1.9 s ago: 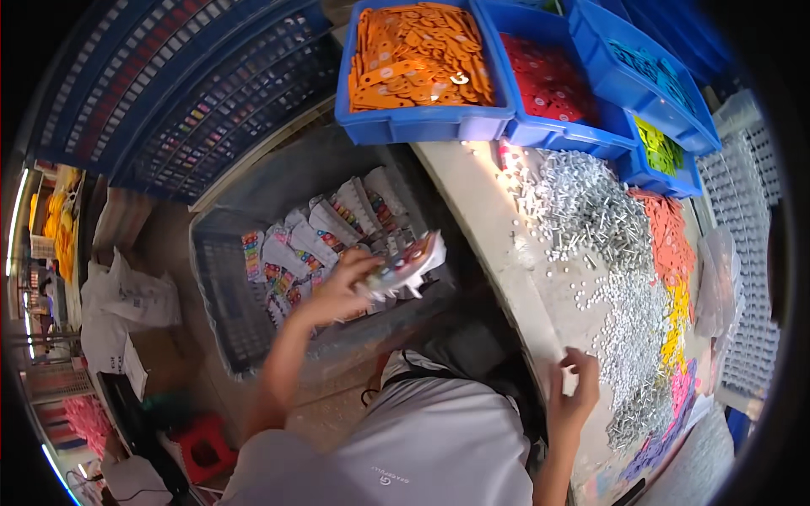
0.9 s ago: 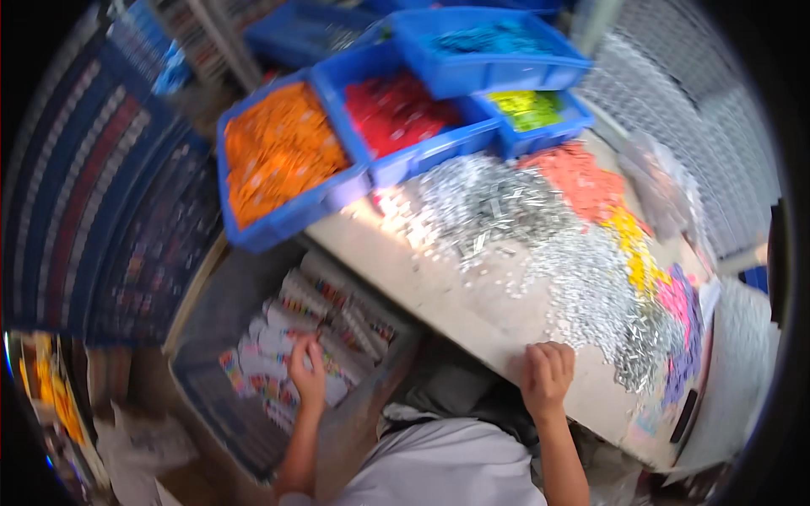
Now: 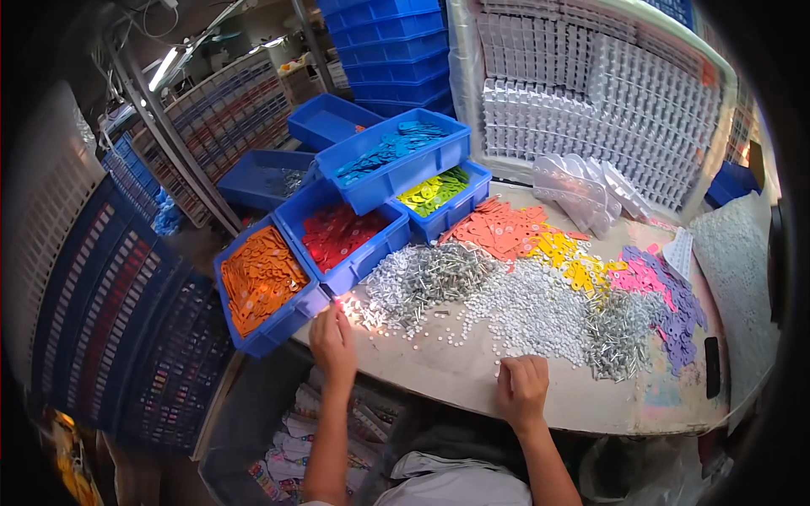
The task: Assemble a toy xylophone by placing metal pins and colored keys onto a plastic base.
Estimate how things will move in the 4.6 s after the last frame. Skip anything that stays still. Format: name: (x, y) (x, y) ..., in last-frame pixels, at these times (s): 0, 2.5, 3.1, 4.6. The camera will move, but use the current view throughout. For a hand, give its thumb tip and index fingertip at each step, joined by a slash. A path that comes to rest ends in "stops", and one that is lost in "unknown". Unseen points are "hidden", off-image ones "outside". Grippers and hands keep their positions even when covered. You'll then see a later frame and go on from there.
white and pink inhaler stick: (338, 305) (520, 330) (528, 327) (556, 365)
left hand: (345, 319)/(344, 309) (518, 316)/(513, 317) (520, 325)/(516, 315) (517, 315)/(522, 300)
right hand: (506, 369)/(505, 364) (518, 336)/(523, 326) (526, 333)/(534, 321) (536, 369)/(554, 348)

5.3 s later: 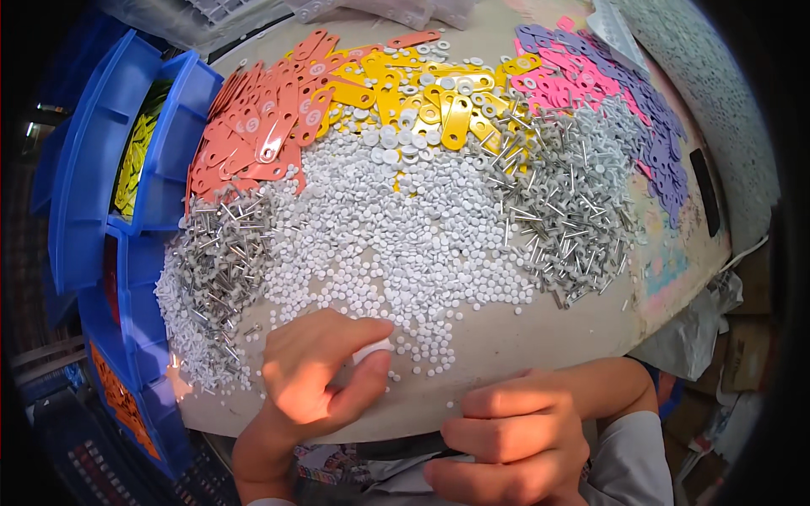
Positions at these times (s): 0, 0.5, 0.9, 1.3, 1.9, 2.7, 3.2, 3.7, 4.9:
white inhaler cap: (371, 350) (382, 347) (385, 347) (387, 342) (378, 343) (379, 346) (383, 345) (382, 342) (339, 331)
left hand: (384, 346)/(384, 323) (394, 343)/(394, 324) (398, 344)/(398, 324) (399, 340)/(400, 320) (390, 340)/(391, 323) (388, 342)/(391, 320) (389, 343)/(396, 322) (391, 342)/(396, 318) (348, 345)/(346, 308)
right hand: outside outside outside outside (424, 496)/outside outside unknown

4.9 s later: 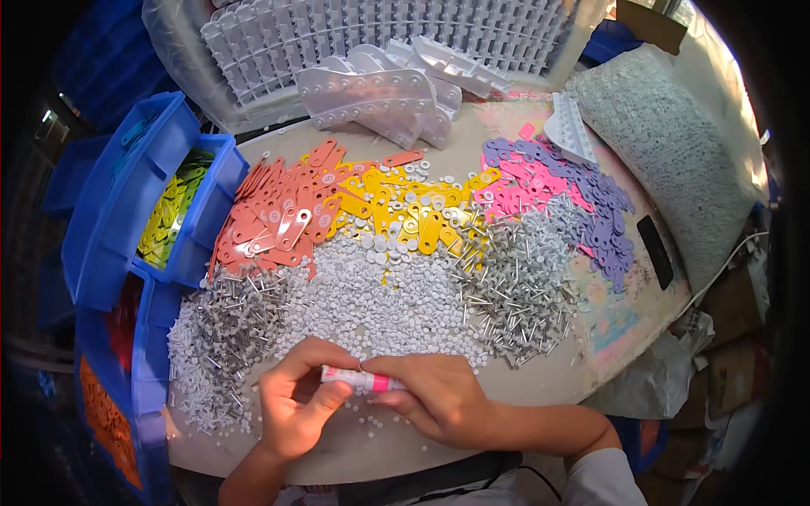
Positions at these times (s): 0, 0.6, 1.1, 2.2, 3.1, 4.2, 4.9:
white and pink inhaler stick: (377, 383) (375, 376) (375, 381) (384, 376) (185, 427) stops
white inhaler cap: (342, 377) (341, 368) (342, 372) (360, 375) hidden (184, 419) (184, 419)
left hand: (349, 385)/(347, 362) (349, 375)/(340, 353) (353, 381)/(341, 357) (392, 374)/(372, 352) (189, 412)/(186, 409) (322, 442)/(310, 432) (378, 408)/(380, 391)
right hand: (375, 398)/(368, 364) (367, 395)/(379, 366) (366, 403)/(380, 369) (391, 368)/(398, 350) (419, 412)/(416, 410) (419, 390)/(446, 323) (469, 405)/(466, 398)

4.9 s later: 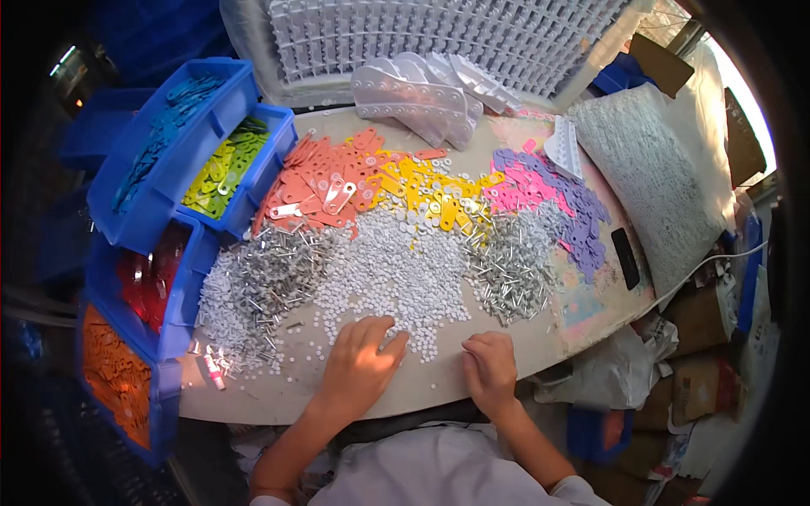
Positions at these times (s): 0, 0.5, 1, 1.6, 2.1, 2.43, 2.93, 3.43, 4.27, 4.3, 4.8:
white plastic bag: (605, 374) (605, 374) (605, 374) (605, 374) (605, 374) (605, 374) (620, 367) (599, 355) (604, 373) stops
green plastic basket: hidden hidden hidden hidden hidden hidden hidden (578, 377) (569, 397) (569, 396) (594, 379)
left hand: (399, 350)/(403, 334) (411, 254)/(415, 243) (413, 214)/(413, 205) (401, 215)/(404, 188) (406, 188)/(401, 168) (378, 261)/(383, 244) (314, 322)/(308, 310) (343, 363)/(334, 350) (362, 383)/(365, 369) (362, 383)/(365, 369) (392, 379)/(407, 368)
right hand: (469, 353)/(469, 345) (474, 339)/(476, 336) (461, 342)/(465, 339) (458, 343)/(462, 339) (453, 340)/(457, 332) (519, 347)/(523, 345) (624, 366)/(627, 367) (562, 374)/(562, 376) (560, 387)/(566, 391) (563, 389)/(566, 394) (588, 380)/(602, 373)

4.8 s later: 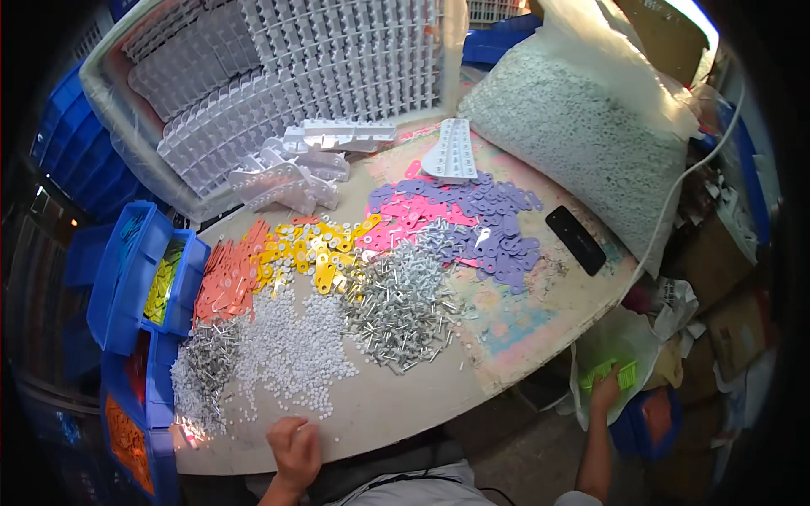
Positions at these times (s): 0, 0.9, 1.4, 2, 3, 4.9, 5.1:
green plastic basket: (609, 376) (709, 335) hidden outside (625, 41) (712, 100) (697, 67)
large clear bag of white washers: (589, 120) (589, 120) (589, 120) (569, 112) (565, 116) (626, 97) (626, 97)
left hand: (314, 434)/(315, 424) (438, 280)/(436, 252) (426, 377)/(438, 341) (330, 432)/(309, 405) (329, 435)/(318, 420) (324, 430)/(312, 411) (324, 431)/(311, 413)
right hand: (601, 378)/(616, 366) (692, 399)/(698, 386) unknown

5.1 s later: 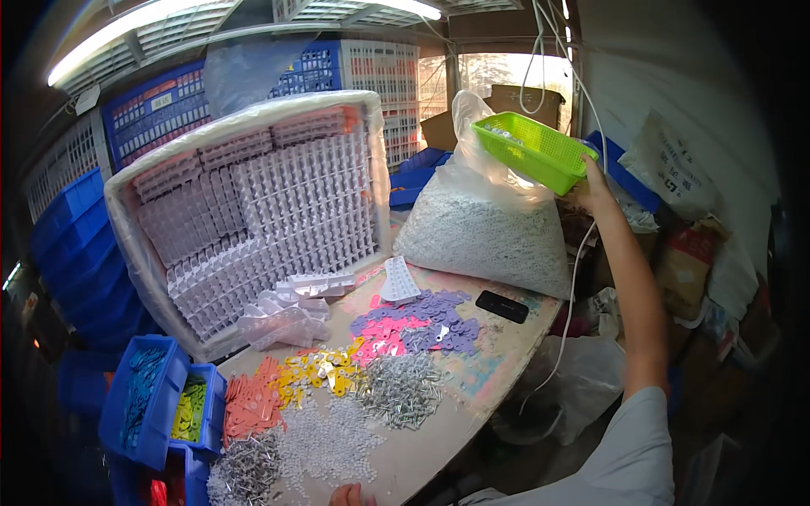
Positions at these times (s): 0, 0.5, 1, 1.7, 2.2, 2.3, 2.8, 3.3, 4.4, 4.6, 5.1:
green plastic basket: (534, 152) (413, 249) (305, 362) (288, 385) (475, 302) (534, 311) (608, 344) (597, 364) stops
scoopful of white washers: (504, 133) (390, 257) (319, 367) (305, 405) stops
white plastic xylophone base: (278, 328) (278, 328) (278, 328) (278, 328) (278, 328) (278, 328) (278, 328) (278, 328) (278, 328) (281, 323) (341, 452)
left hand: (371, 499)/(356, 485) (379, 493)/(363, 480) (391, 494)/(377, 486) (395, 494)/(379, 483) (395, 496)/(386, 484) (389, 490)/(378, 475) (380, 482)/(367, 464) (383, 485)/(373, 470) (339, 505)/(334, 500) (333, 505)/(326, 500) (327, 502)/(307, 490)
right hand: (580, 150)/(558, 156) (473, 214)/(457, 223) (338, 334)/(328, 296) (357, 389)/(305, 382) (552, 289)/(555, 252) (603, 284)/(599, 260) (637, 345)/(633, 316) (557, 360)/(552, 345) (294, 316)/(280, 302) (293, 310)/(285, 303) (368, 472)/(363, 455)

